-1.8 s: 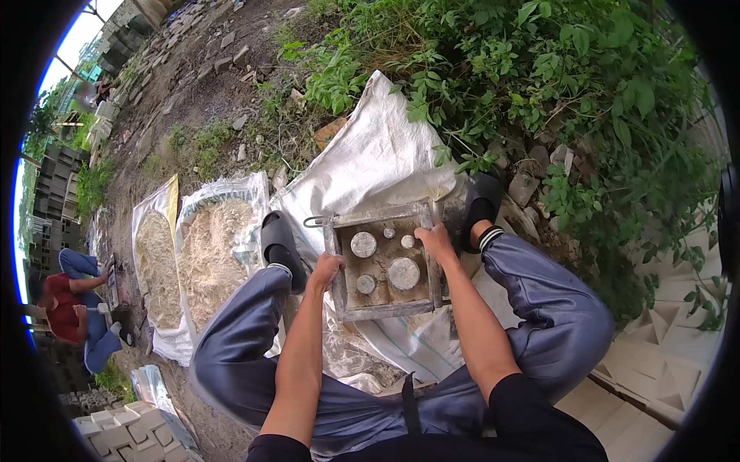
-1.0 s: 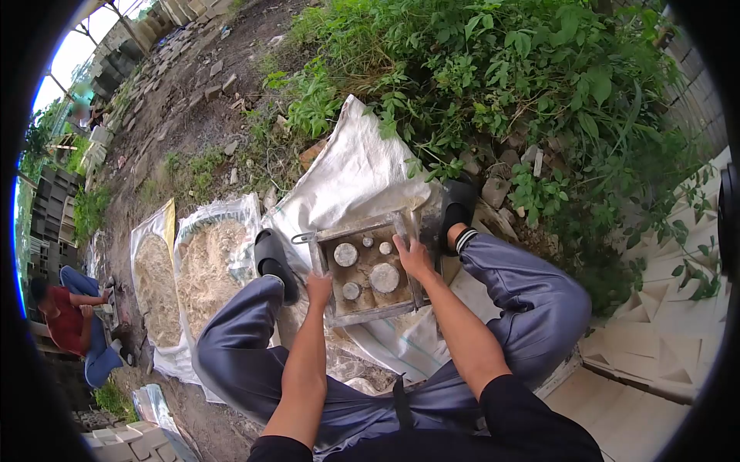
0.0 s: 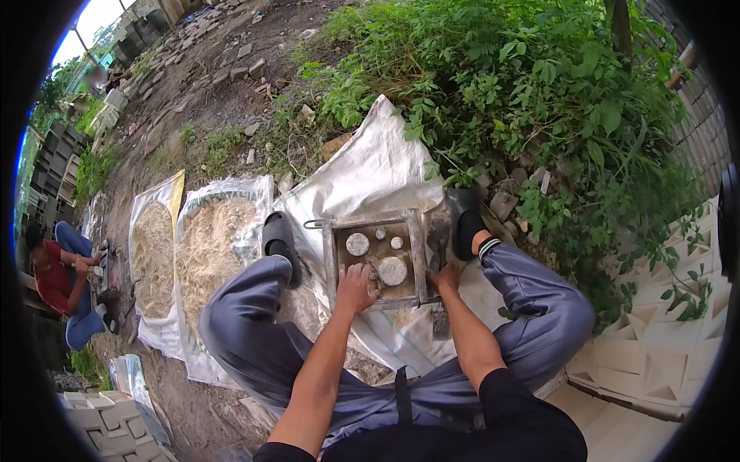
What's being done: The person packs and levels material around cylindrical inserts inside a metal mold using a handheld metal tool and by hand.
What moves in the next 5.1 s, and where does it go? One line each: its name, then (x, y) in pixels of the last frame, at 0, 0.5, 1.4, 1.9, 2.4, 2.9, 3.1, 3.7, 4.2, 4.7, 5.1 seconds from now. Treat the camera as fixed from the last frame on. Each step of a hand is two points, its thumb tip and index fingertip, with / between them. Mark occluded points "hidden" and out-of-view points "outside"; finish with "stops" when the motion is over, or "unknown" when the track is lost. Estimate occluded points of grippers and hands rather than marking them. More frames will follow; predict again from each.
metal tamping tool: (439, 313) (437, 311) (438, 223) (436, 257) (433, 270) (430, 276) (426, 278) (423, 278) (429, 287) (433, 288) (433, 280)
left hand: (374, 292)/(367, 268) (381, 287)/(369, 267) (385, 293)/(362, 251) (380, 293)/(373, 266) stops
right hand: (426, 270)/(452, 264) (428, 263)/(438, 258) (419, 213)/(423, 242) (424, 232)/(422, 256) (418, 246)/(414, 266) (426, 247)/(419, 274) (430, 252)/(421, 275) (417, 251)/(416, 278) (421, 261)/(418, 283) (423, 264)/(421, 286) (426, 256)/(424, 279)

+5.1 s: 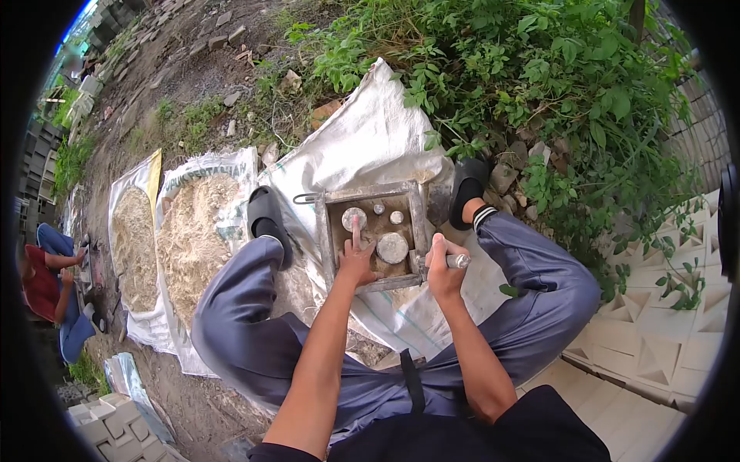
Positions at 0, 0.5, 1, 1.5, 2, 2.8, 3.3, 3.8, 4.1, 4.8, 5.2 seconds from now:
metal tamping tool: (443, 261) (446, 267) (455, 264) (447, 259) (445, 270) (423, 273) (413, 272) (417, 275) (425, 279) (414, 274) (411, 286)
left hand: (381, 278)/(374, 241) (379, 277)/(374, 242) (380, 279)/(374, 242) (381, 276)/(375, 240) (379, 278)/(374, 242) (380, 276)/(375, 238) (374, 290)/(349, 239) stops
right hand: (438, 235)/(435, 261) (444, 241)/(435, 264) (455, 233)/(447, 260) (444, 233)/(439, 259) (434, 247)/(434, 270) (407, 277)/(418, 266) (416, 265)/(424, 258) (416, 268)/(424, 265) (419, 272)/(421, 271) (415, 266)/(418, 265) (409, 288)/(413, 286)

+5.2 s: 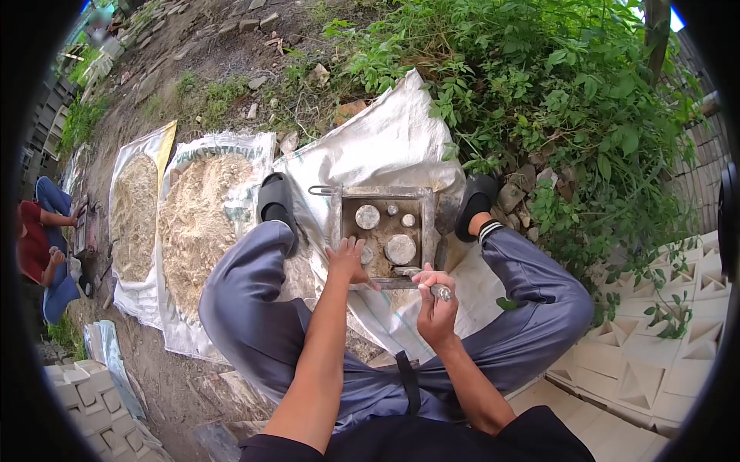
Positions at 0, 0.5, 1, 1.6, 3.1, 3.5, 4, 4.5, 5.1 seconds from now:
metal tamping tool: (425, 283) (422, 274) (424, 284) (414, 274) (370, 251) (373, 249) (367, 270) (397, 282) (427, 273)
left hand: (376, 291)/(360, 239) (378, 289)/(361, 235) (376, 292)/(359, 240) (365, 264)/(361, 240) (329, 234)/(333, 240) stops
right hand: (423, 285)/(427, 283) (426, 273)/(430, 273) (426, 277)/(432, 275) (405, 268)/(412, 265) (356, 247)/(362, 243) (365, 243)/(369, 243) (357, 264)/(363, 264) (385, 278)/(395, 278) (424, 273)/(431, 268)

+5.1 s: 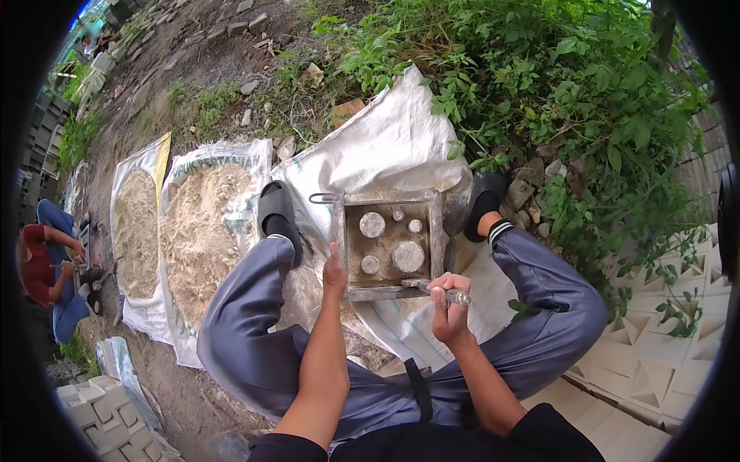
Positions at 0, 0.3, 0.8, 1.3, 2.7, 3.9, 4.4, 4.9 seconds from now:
metal tamping tool: (437, 290) (447, 286) (449, 298) (417, 283) (455, 237) (464, 263) (485, 250) (473, 219)
left hand: (329, 247)/(337, 251) (332, 246)/(340, 255) (335, 245)/(336, 250) (335, 245)/(336, 250) (415, 265)/(418, 253) (401, 295)/(370, 247) (402, 303)/(387, 256) unknown
right hand: (434, 290)/(441, 284) (450, 285)/(456, 280) (431, 294)/(443, 284) (401, 279)/(412, 273) (445, 238)/(445, 224) (458, 246)/(455, 266) (469, 230)/(466, 256) (463, 184)/(462, 214)

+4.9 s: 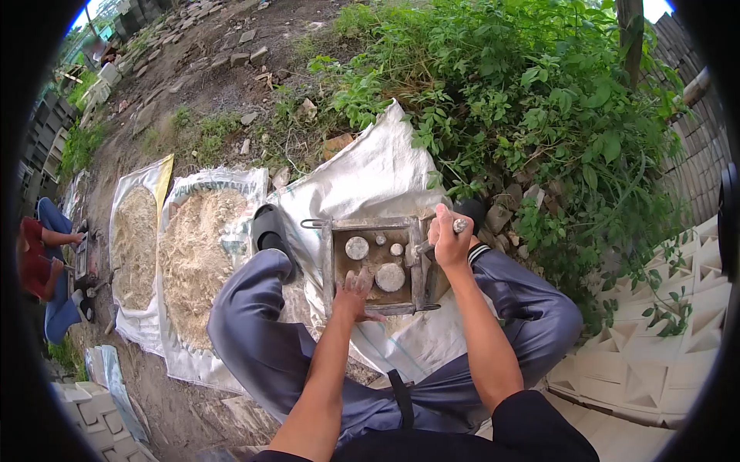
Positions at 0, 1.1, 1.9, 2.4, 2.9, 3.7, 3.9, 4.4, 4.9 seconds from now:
metal tamping tool: (442, 236) (432, 277) (436, 280) (462, 297) (444, 300) (438, 295) (426, 289) (386, 298) (360, 292)
right hand: (432, 206)/(432, 232) (418, 259)/(421, 279) (429, 272)/(432, 269) (469, 269)/(455, 295) (433, 281)/(435, 306) (429, 268)/(423, 298) (420, 262)/(413, 288) (374, 273)/(374, 297) (347, 266)/(348, 292)

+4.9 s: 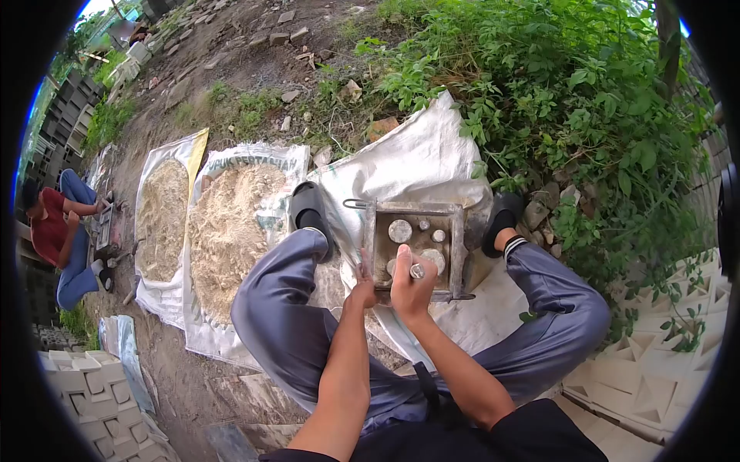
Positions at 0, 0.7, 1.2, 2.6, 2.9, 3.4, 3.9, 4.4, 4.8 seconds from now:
metal tamping tool: (412, 274) (444, 289) (457, 275) (431, 283) (429, 279) (399, 279) (395, 277) (440, 289) (469, 274)
right hand: (402, 247)/(399, 273) (452, 265)/(446, 291) (457, 268)/(461, 264) (419, 282)/(425, 278) (415, 277)/(420, 273) (389, 277)/(393, 274) (388, 273)/(391, 273) (430, 283)/(435, 283) (468, 267)/(469, 272)

